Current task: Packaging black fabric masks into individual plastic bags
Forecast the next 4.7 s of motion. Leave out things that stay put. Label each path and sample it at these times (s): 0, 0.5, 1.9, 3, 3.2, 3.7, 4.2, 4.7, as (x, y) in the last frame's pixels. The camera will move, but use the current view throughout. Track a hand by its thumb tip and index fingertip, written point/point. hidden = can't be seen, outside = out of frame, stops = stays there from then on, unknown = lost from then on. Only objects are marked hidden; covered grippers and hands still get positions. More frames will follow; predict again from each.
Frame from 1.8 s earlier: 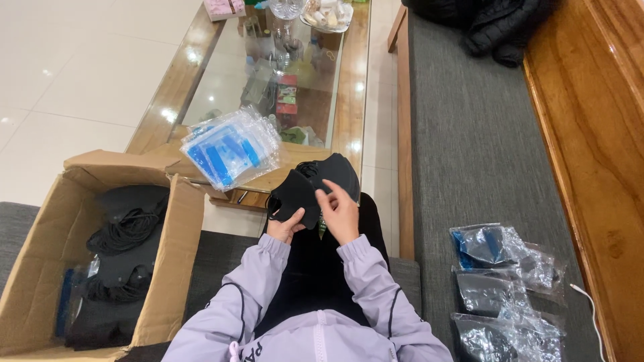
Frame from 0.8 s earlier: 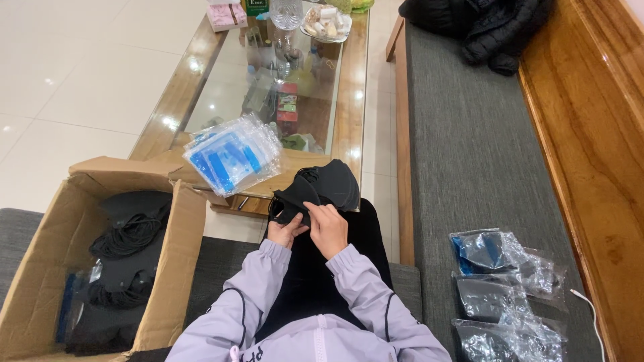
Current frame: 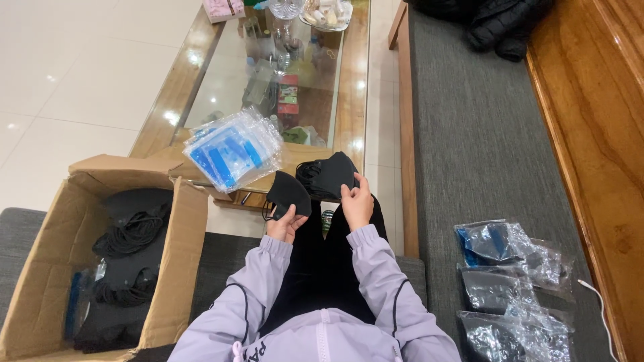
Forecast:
black fabric mask: (289, 194) (290, 194) (295, 192) (300, 193) (324, 168) (337, 174) hidden hidden
left hand: (295, 206)/(290, 200) (295, 206)/(290, 200) (299, 204)/(293, 197) (303, 207)/(298, 204) (302, 207)/(301, 199) (303, 207)/(303, 200) (307, 209)/(308, 204) (318, 187)/(310, 162)
right hand: (345, 187)/(354, 176) (343, 186)/(348, 175) (343, 185)/(347, 173) (316, 197)/(315, 191) (335, 184)/(336, 180) (340, 184)/(361, 167) (330, 184)/(361, 164) (331, 192)/(351, 171)

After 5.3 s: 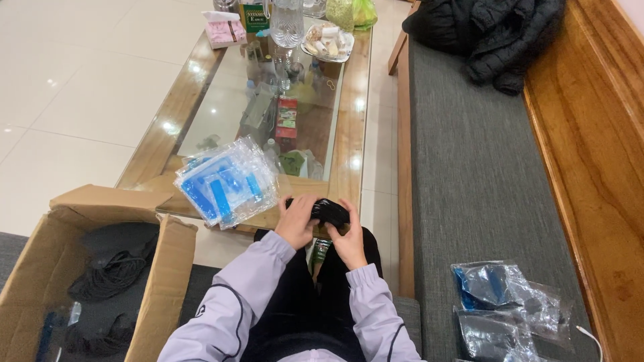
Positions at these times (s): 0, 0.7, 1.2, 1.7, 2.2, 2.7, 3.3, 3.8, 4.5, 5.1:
stack of black fabric masks: (322, 211) (321, 213) (322, 213) (325, 214) (327, 215) (328, 215) (331, 218) (315, 232) (315, 232) (329, 229)
clear plastic bag with blue strip: (236, 182) (236, 182) (236, 182) (236, 182) (236, 182) (236, 182) (236, 182) (236, 182) (236, 182) (274, 212)
left hand: (320, 223)/(321, 199) (321, 226)/(321, 200) (321, 226)/(323, 199) (322, 227)/(326, 201) (318, 230)/(328, 202) (320, 228)/(329, 201) (323, 232)/(323, 202) (315, 238)/(302, 215) (302, 230)/(294, 219) (301, 244)/(302, 228)
right hand: (326, 224)/(341, 198) (332, 225)/(338, 205) (329, 226)/(337, 195) (332, 229)/(341, 198) (331, 230)/(338, 198) (332, 230)/(340, 200) (328, 228)/(338, 215) (314, 235)/(324, 228) (310, 236)/(319, 230) (327, 233)/(337, 226)

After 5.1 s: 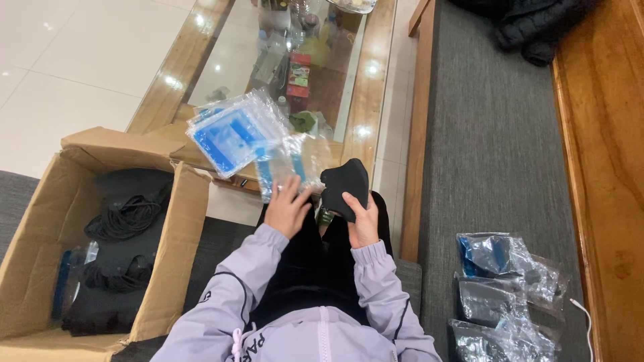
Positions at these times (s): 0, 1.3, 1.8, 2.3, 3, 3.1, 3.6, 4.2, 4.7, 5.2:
stack of black fabric masks: (344, 188) (349, 187) (358, 179) (340, 195) (326, 181) (327, 180) (321, 212) (320, 190) (345, 177) (347, 180)
clear plastic bag with blue strip: (290, 167) (316, 152) (327, 150) (315, 165) (325, 178) (327, 177) (323, 209) (323, 190) (341, 174) (347, 176)
left hand: (312, 204)/(314, 188) (329, 184)/(329, 183) (343, 191)/(343, 182) (332, 196)/(322, 176) (341, 205)/(335, 187) (340, 210)/(334, 193) (319, 208)/(314, 180) (312, 190)/(303, 167) (330, 182)/(332, 161) (335, 187)/(337, 167)
right hand: (341, 193)/(351, 186) (343, 194)/(351, 180) (347, 182)/(357, 175) (348, 186)/(350, 186) (341, 195)/(349, 179) (342, 194)/(350, 179) (331, 209)/(337, 186) (326, 202)/(355, 171) (345, 192)/(365, 161) (340, 193)/(359, 164)

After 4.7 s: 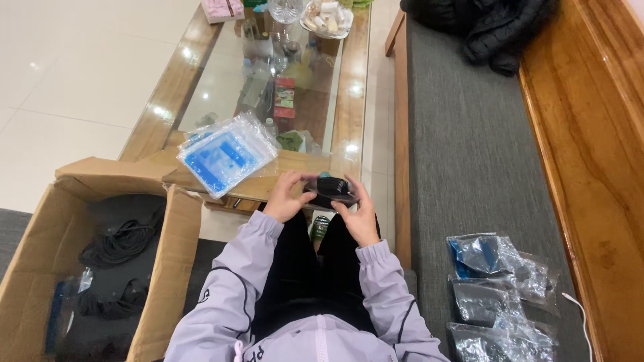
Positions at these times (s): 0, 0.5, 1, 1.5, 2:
stack of black fabric masks: (330, 190) (332, 193) (386, 207) (457, 270) (474, 262)
clear plastic bag with blue strip: (326, 187) (331, 189) (390, 205) (457, 267) (474, 259)
left hand: (317, 196)/(317, 175) (322, 200)/(322, 181) (300, 233)/(300, 221) (297, 232)/(299, 222) (294, 231)/(298, 222)
right hand: (331, 204)/(348, 173) (326, 206)/(342, 177) (384, 209)/(396, 208) (459, 268)/(480, 280) (474, 266)/(496, 278)

